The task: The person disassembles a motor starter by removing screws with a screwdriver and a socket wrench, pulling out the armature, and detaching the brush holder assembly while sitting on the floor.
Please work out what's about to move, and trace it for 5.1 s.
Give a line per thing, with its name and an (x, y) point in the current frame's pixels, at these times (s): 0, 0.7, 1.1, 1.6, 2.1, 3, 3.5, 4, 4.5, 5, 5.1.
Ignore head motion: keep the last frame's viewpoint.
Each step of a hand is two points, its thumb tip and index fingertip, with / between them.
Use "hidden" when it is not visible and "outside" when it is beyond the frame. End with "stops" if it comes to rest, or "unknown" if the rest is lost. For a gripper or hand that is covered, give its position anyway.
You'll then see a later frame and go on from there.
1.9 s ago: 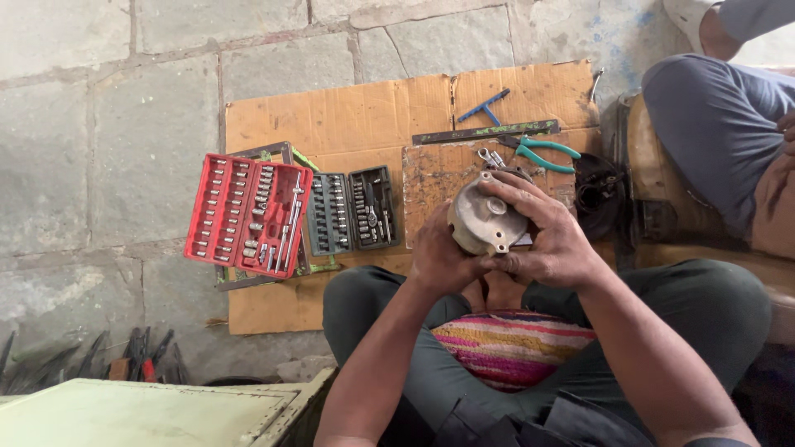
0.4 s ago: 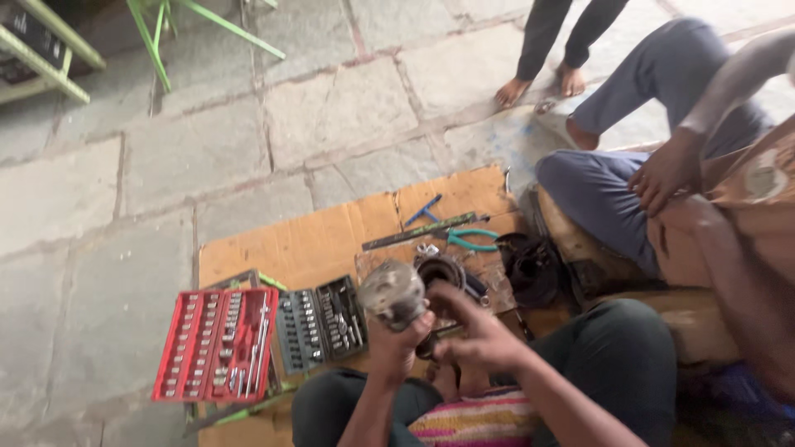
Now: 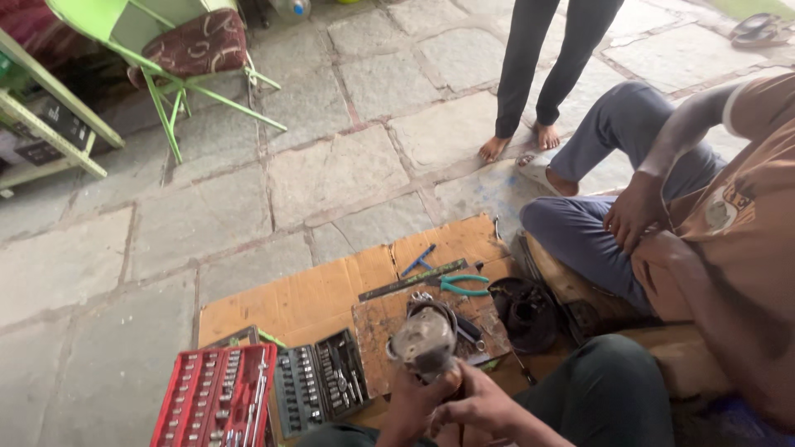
round silver end cap: (422, 339) (433, 343) (408, 324) (416, 334) (417, 345) (415, 336) (384, 320) (419, 319) stops
copper-wound armature: (435, 371) (465, 381) (442, 381) (435, 377) (438, 383) (435, 378) (522, 325) (488, 302) stops
dark field coil cylinder with brush leads: hidden hidden hidden hidden hidden hidden hidden hidden (551, 324) (556, 291) (555, 266)
left hand: (452, 374)/(449, 365) (439, 374)/(415, 300) (385, 339)/(394, 293) (390, 346)/(418, 314) (402, 356)/(423, 321) (392, 345)/(411, 319) (402, 320)/(368, 308) (397, 330)/(382, 329) (382, 306)/(378, 296) (373, 302)/(369, 293) (378, 298)/(373, 289)
right hand: (445, 411)/(438, 366) (457, 407)/(452, 376) (442, 417)/(441, 381) (438, 392)/(431, 392) (441, 394)/(431, 395) (435, 398)/(430, 394) (514, 347)/(533, 335) (515, 296)/(520, 295) (539, 326)/(550, 322) (542, 290)/(554, 293) (546, 273)/(556, 281)

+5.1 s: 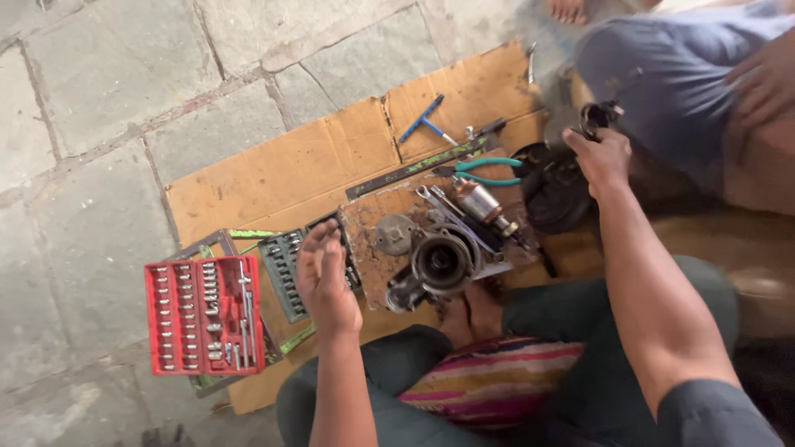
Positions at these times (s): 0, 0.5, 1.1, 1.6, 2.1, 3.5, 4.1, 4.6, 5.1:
dark field coil cylinder with brush leads: (579, 125) (429, 307) (326, 210) (366, 201) (373, 199) stops
black cylindrical solenoid: hidden hidden hidden hidden hidden hidden (584, 154) outside outside
left hand: (332, 245)/(326, 227) (457, 355)/(397, 264) (361, 220)/(319, 203) (390, 210)/(345, 198) (379, 253)/(357, 227) (308, 258)/(287, 236) (334, 223)/(316, 207) (350, 224)/(323, 207) (359, 220)/(328, 203)
right hand: (566, 142)/(577, 148) (456, 353)/(452, 292) (567, 262)/(582, 217) (611, 199)/(624, 176) (580, 159)/(584, 153) (555, 205)/(598, 182) (632, 139)/(581, 135) outside/(620, 373) outside

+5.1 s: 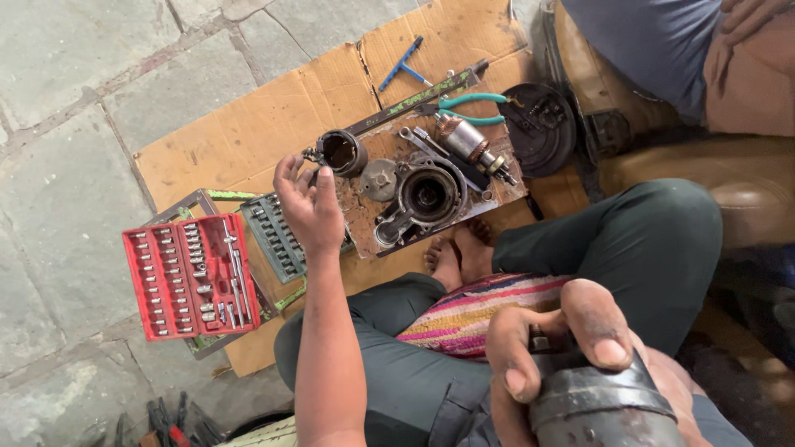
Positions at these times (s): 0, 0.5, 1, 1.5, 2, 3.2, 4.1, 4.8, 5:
black cylindrical solenoid: (599, 404) (595, 421) (601, 414) (610, 413) (608, 136) (496, 52) stops
left hand: (326, 173)/(292, 158) (329, 172)/(292, 158) (331, 171)/(292, 156) (330, 170)/(292, 155) (330, 170)/(293, 154) (329, 184)/(292, 166) (330, 185)/(292, 168) (323, 192)/(284, 172) (322, 190)/(282, 172)
right hand: (674, 430)/(607, 340) outside/(638, 369) outside/(671, 399) outside/(668, 411) (662, 148)/(625, 121) (497, 122)/(503, 128) (494, 171)/(496, 176) (524, 140)/(543, 133) (514, 150)/(531, 145)

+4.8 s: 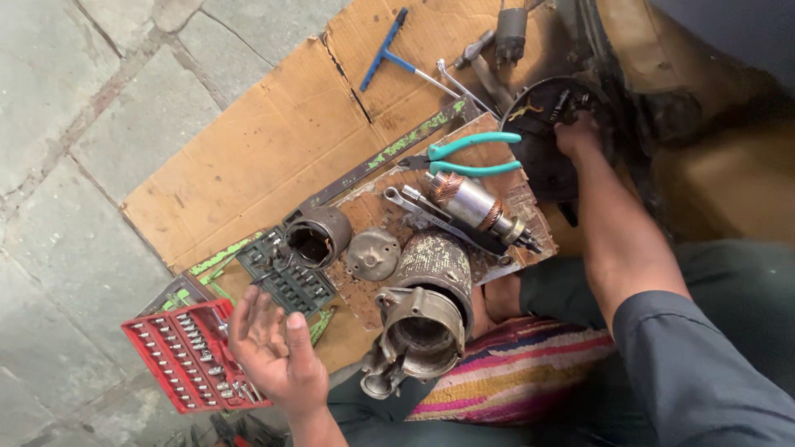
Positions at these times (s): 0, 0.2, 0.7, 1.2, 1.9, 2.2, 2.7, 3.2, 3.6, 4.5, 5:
ring-shaped brush holder plate: (568, 109) (557, 126) (562, 122) (588, 184) outside outside outside outside outside outside outside
left hand: (296, 319)/(245, 302) (294, 317)/(243, 302) (286, 289)/(235, 277) (275, 280)/(225, 272) outside/(436, 431) outside outside outside outside outside outside
right hand: (552, 123)/(577, 106) (539, 135)/(561, 124) (568, 121)/(561, 124) (631, 205)/(593, 192) outside outside outside/(492, 425) outside outside outside outside

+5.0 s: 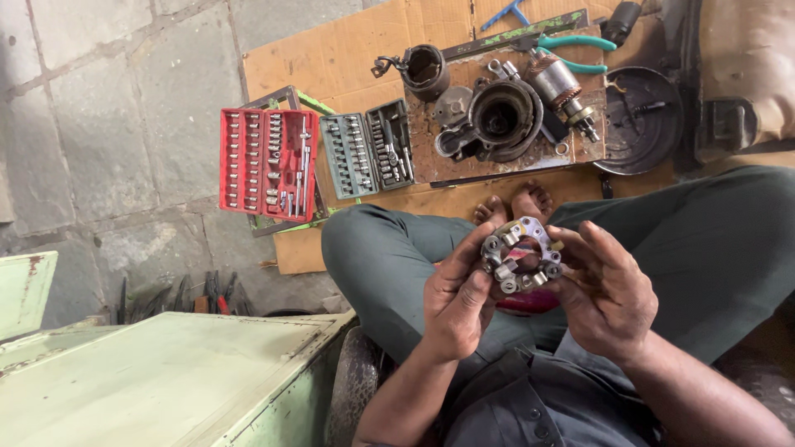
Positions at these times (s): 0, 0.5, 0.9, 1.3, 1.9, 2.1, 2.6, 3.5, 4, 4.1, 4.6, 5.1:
ring-shaped brush holder plate: (520, 256) (519, 258) (543, 251) (549, 228) (562, 228) (557, 235) (567, 224) (550, 204) stops
left hand: (480, 275)/(488, 227) (481, 272)/(489, 228) (473, 273)/(477, 226) (408, 228)/(396, 189) (506, 197)/(509, 160) (540, 195)/(546, 161) (489, 173)/(485, 140) (516, 196)/(541, 173) (513, 195)/(538, 171) (513, 195)/(538, 171) (511, 194)/(539, 178) (516, 201)/(536, 176)
right hand: (555, 282)/(588, 225) (555, 285)/(587, 229) (564, 272)/(579, 218) (568, 250)/(580, 204) (584, 249)/(595, 204) (582, 253)/(593, 205) (583, 244)/(595, 201) (581, 227)/(588, 190) (591, 222)/(584, 196) stops

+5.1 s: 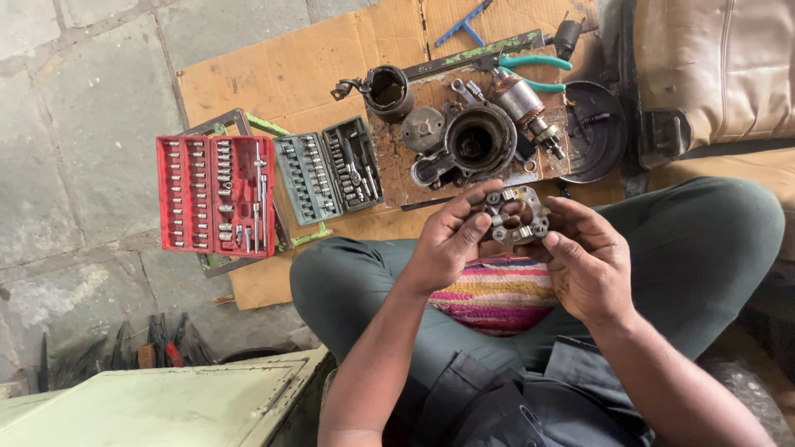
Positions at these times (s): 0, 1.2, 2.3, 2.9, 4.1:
ring-shaped brush holder plate: (517, 216) (596, 120) (596, 120) (596, 120) hidden
cast metal starter drive housing: (471, 143) (471, 143) (354, 119) (459, 140) (471, 141)
left hand: (482, 215)/(499, 186) (376, 160)/(376, 148) (353, 170)/(327, 148) (437, 190)/(415, 158) (371, 118)/(359, 115)
right hand: (555, 236)/(550, 203) (633, 119)/(638, 104) (665, 65)/(670, 63) (643, 68)/(645, 66) (401, 85)/(395, 68)

